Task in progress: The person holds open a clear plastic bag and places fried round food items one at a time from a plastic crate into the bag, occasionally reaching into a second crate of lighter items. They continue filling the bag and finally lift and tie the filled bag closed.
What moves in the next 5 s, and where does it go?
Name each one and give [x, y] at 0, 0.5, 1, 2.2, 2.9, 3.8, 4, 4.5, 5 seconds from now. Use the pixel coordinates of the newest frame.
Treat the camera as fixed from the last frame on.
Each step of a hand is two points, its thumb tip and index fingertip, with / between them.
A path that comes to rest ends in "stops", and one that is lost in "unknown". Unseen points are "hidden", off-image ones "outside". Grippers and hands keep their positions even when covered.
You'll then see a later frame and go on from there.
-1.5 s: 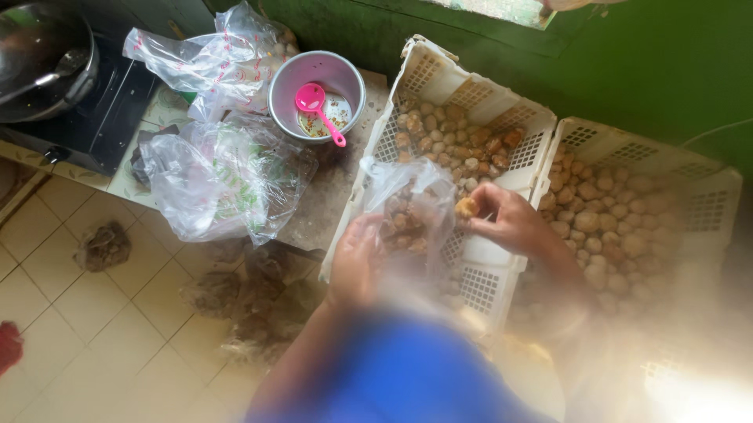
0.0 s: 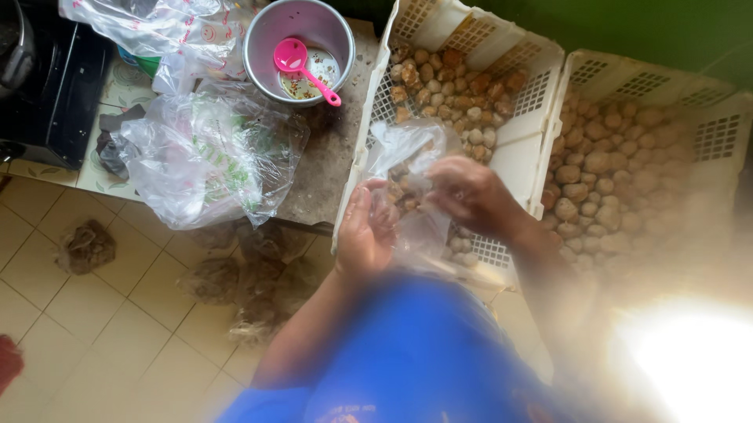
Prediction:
clear plastic bag of fried balls: [408, 188] [414, 185] [414, 180] [415, 185] [447, 157] [412, 238] [428, 230] [438, 222] [440, 223]
left hand: [365, 191]/[381, 183] [359, 192]/[377, 185] [366, 188]/[385, 181] [393, 196]/[395, 178] [392, 130]/[399, 135] [416, 296]/[423, 293] [410, 267]/[409, 261] [397, 180]/[408, 188] [418, 213]/[413, 186]
right hand: [432, 194]/[434, 188] [453, 244]/[455, 243] [420, 203]/[407, 191] [450, 240]/[438, 233] [533, 107]/[525, 112] [410, 197]/[387, 186] [407, 195]/[392, 187] [462, 137]/[471, 121] [472, 248]/[473, 233]

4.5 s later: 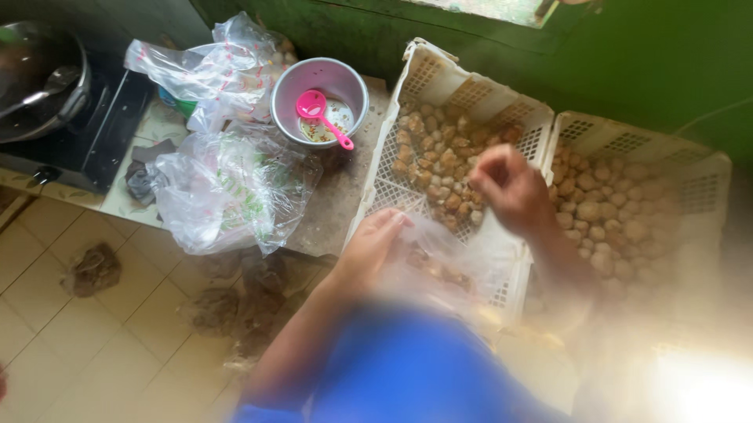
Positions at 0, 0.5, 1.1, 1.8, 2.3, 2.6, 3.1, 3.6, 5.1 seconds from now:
left hand: [401, 220]/[411, 227] [419, 252]/[415, 226] [397, 233]/[406, 238] [415, 267]/[418, 254] [411, 254]/[415, 243] [407, 242]/[415, 239] [405, 244]/[411, 238] [411, 257]/[410, 234] [387, 218]/[393, 207]
right hand: [461, 184]/[469, 170] [470, 289]/[472, 274] [467, 228]/[466, 236] [465, 199]/[459, 191] [461, 209]/[464, 206] [429, 261]/[421, 262] [421, 195]/[420, 174] [424, 189]/[420, 169] [500, 243]/[496, 239]

